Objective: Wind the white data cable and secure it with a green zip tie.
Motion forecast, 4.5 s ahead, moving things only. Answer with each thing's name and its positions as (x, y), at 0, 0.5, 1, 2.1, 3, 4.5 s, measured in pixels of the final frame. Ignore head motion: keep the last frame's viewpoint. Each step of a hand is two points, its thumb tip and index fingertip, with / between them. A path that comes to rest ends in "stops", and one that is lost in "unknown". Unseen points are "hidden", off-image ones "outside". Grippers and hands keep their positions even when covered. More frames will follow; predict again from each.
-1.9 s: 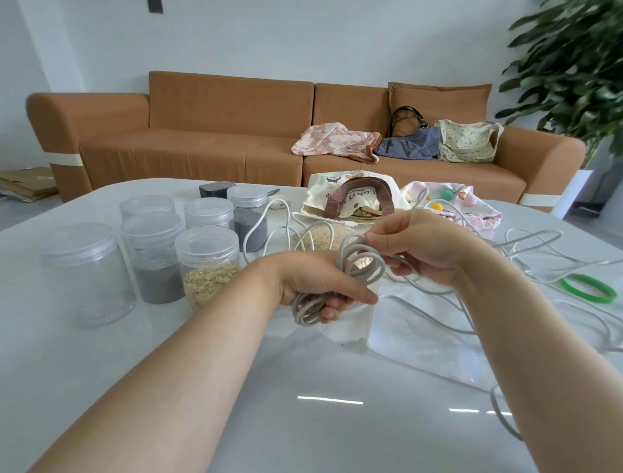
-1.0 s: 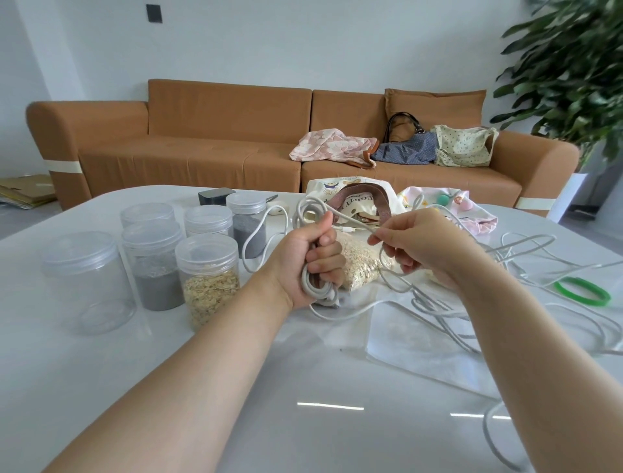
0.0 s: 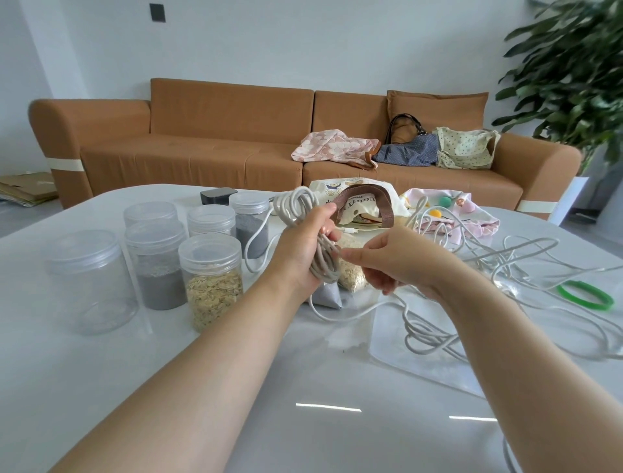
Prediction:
white data cable: (316, 242) (304, 245) (298, 241) (344, 288) (350, 305) (340, 290)
left hand: (335, 206)/(324, 231) (304, 186)/(305, 217) (324, 205)/(319, 228) (382, 292)/(374, 299) (372, 339)/(354, 324) (366, 318)/(359, 316)
right hand: (334, 251)/(368, 277) (350, 254)/(378, 278) (371, 236)/(379, 247) (359, 240)/(363, 228) (402, 295)/(356, 269) (364, 260)/(360, 262)

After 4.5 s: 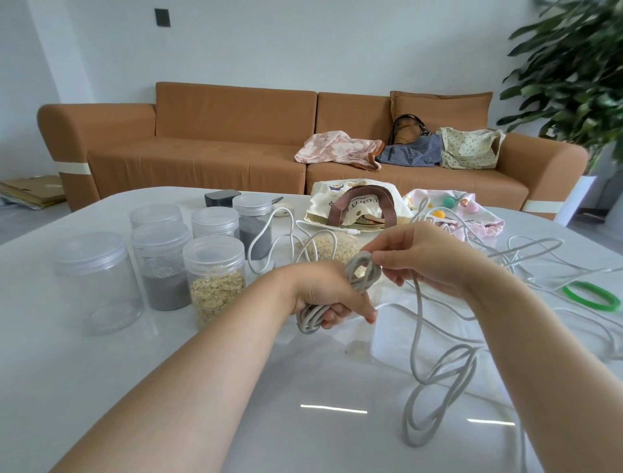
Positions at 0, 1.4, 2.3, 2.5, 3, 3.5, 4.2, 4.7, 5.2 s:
white data cable: (343, 291) (315, 248) (322, 243) (321, 242) (340, 264) (355, 281) (301, 231) (294, 238) (305, 256)
left hand: (369, 319)/(361, 317) (334, 215)/(347, 223) (355, 240)/(350, 237) (353, 236)/(343, 235) (376, 269)/(353, 265) (391, 301)/(390, 288) (310, 222)/(326, 208) (306, 213)/(316, 210) (340, 225)/(346, 249)
right hand: (366, 261)/(362, 263) (357, 246)/(362, 256) (358, 273)/(361, 286) (348, 273)/(368, 293) (368, 224)/(368, 223) (365, 236)/(366, 219) (354, 231)/(364, 288) (376, 267)/(377, 284) (384, 250)/(368, 256)

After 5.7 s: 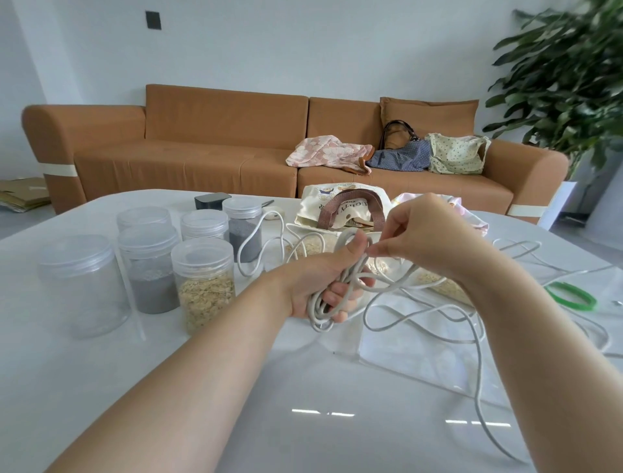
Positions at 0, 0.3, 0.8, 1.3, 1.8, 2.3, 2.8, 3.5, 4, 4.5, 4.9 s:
white data cable: (338, 281) (330, 284) (321, 274) (326, 287) (327, 295) (327, 294) (331, 305) (303, 281) (321, 278) (317, 255) (315, 247)
left hand: (373, 230)/(367, 285) (367, 300)/(357, 289) (351, 273)/(345, 281) (364, 284)/(366, 294) (360, 305)/(363, 313) (361, 303)/(361, 310) (364, 318)/(355, 319) (353, 277)/(318, 289) (352, 251)/(344, 282) (343, 222)/(336, 242) (340, 226)/(331, 245)
right hand: (363, 253)/(384, 250) (359, 260)/(396, 251) (380, 236)/(384, 253) (377, 220)/(370, 226) (374, 235)/(359, 236) (347, 265)/(349, 252) (358, 271)/(369, 268) (367, 263)/(389, 275) (394, 216)/(390, 225) (350, 248)/(362, 258) (353, 266)/(364, 276)

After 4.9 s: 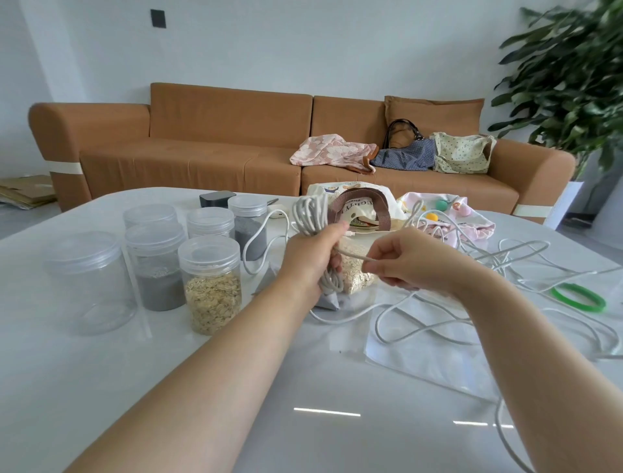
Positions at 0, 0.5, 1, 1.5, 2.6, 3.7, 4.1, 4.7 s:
white data cable: (321, 246) (314, 243) (305, 243) (335, 268) (331, 291) (335, 285) (332, 289) (327, 249)
left hand: (347, 225)/(337, 244) (317, 197)/(323, 227) (333, 212)/(325, 241) (381, 260)/(365, 274) (364, 310)/(343, 301) (365, 299)/(366, 298) (361, 305)/(364, 305) (356, 218)/(347, 238)
right hand: (360, 265)/(370, 275) (359, 284)/(356, 301) (372, 260)/(375, 277) (360, 246)/(367, 244) (350, 258)/(341, 227) (347, 242)/(353, 238) (354, 247)/(350, 239) (363, 209)/(358, 227)

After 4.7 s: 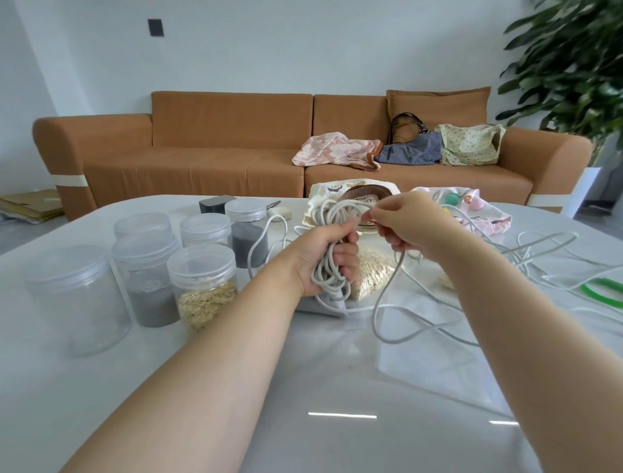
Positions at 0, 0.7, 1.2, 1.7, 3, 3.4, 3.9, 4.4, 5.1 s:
white data cable: (331, 252) (329, 244) (333, 240) (305, 233) (359, 276) (355, 275) (356, 272) (361, 280) (379, 267)
left hand: (361, 217)/(353, 239) (349, 214)/(349, 231) (351, 216)/(355, 227) (320, 202)/(326, 204) (400, 279)/(398, 301) (400, 280)/(382, 280) (398, 281)/(372, 276) (396, 296)/(392, 291) (404, 298)/(409, 301)
right hand: (369, 207)/(365, 227) (384, 230)/(380, 232) (368, 255)/(375, 258) (380, 248)/(402, 260) (385, 228)/(382, 227) (383, 223)/(391, 230) (374, 242)/(366, 225) (379, 246)/(361, 226) (399, 230)/(381, 216)

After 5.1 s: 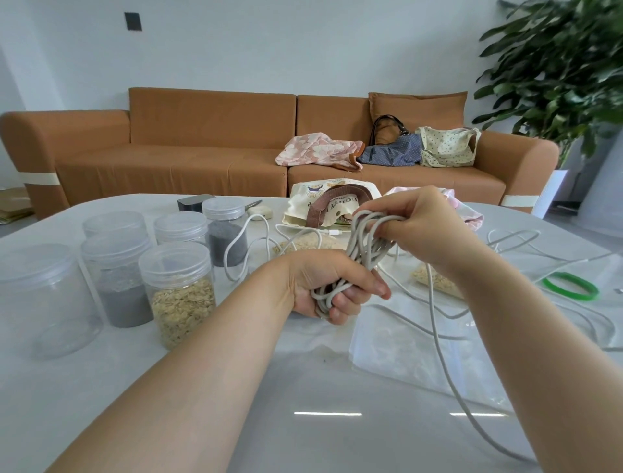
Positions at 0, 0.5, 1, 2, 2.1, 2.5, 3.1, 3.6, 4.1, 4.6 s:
white data cable: (352, 263) (305, 239) (304, 242) (292, 223) (294, 223) (295, 225) (336, 258) (286, 223) (272, 214) (305, 234)
left hand: (376, 293)/(380, 296) (344, 247)/(334, 255) (338, 228)/(322, 244) (319, 206)/(311, 229) (319, 207)/(314, 225) (312, 197)/(313, 220) (375, 275)/(352, 267) (320, 212)/(305, 227) (297, 203)/(290, 220) (343, 227)/(324, 239)
right hand: (372, 227)/(353, 213) (370, 221)/(405, 236) (385, 212)/(381, 214) (343, 249)/(351, 257) (339, 248)/(356, 262) (345, 241)/(356, 263) (348, 217)/(357, 223) (333, 285)/(341, 287) (363, 269)/(356, 278) (361, 213)/(356, 217)

